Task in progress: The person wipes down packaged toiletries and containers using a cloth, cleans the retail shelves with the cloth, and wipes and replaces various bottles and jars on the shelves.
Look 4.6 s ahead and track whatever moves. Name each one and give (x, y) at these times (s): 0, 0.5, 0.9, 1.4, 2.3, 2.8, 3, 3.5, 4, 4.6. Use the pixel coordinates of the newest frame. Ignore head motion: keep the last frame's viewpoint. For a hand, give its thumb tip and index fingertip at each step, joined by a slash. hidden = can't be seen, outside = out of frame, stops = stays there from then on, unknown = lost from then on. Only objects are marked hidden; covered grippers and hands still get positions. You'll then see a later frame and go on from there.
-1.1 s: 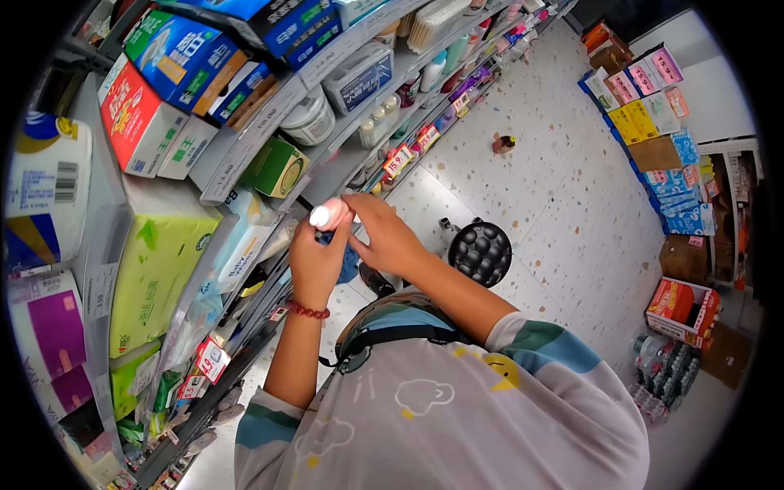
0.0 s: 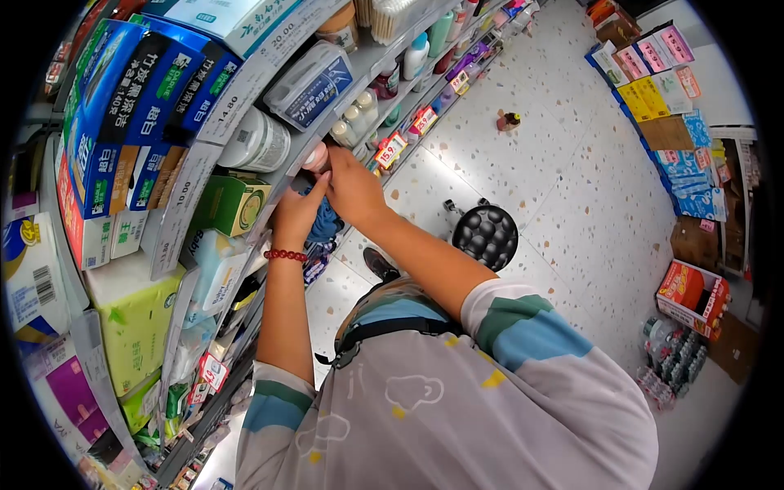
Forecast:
pink bottle with white cap: (315, 158) (314, 160) (316, 164) (318, 163) (313, 177) stops
blue cloth: (323, 220) (320, 220) (319, 222) (322, 222) (346, 343) (360, 397) (401, 389) (445, 349) (447, 344) (437, 344)
left hand: (327, 177)/(299, 155) (329, 172)/(305, 151) (334, 175)/(310, 149) (336, 173)/(308, 148) (320, 337)/(315, 321) (345, 400)/(346, 389) (391, 395)/(394, 390) (442, 355)/(442, 347) (441, 350)/(445, 344) (431, 346)/(436, 341)
right hand: (324, 178)/(331, 152) (327, 186)/(331, 150) (330, 192)/(335, 153) (330, 190)/(337, 150) (325, 318)/(329, 322) (337, 347)/(339, 340) (365, 260)/(368, 249) (337, 216)/(350, 206) (324, 224)/(342, 208) (332, 216)/(346, 194)

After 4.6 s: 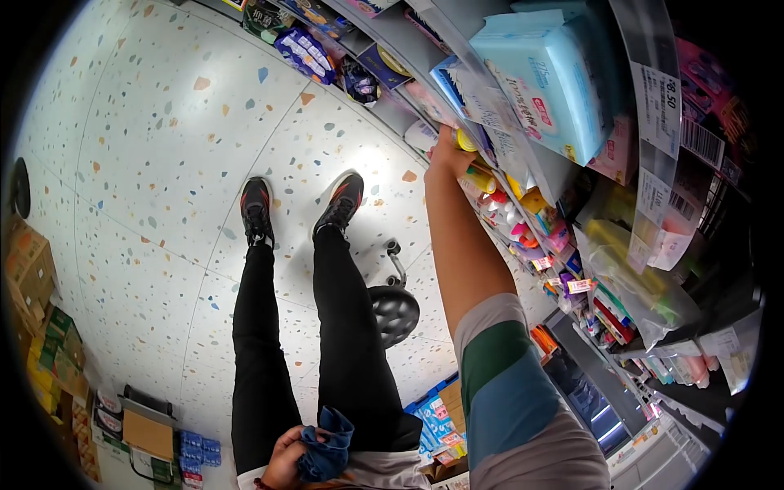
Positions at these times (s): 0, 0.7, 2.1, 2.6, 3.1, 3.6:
jar with yellow lid: (463, 140) (463, 154) hidden hidden (677, 455) (703, 337)
right hand: (445, 118)/(467, 141) (442, 144)/(471, 152) unknown

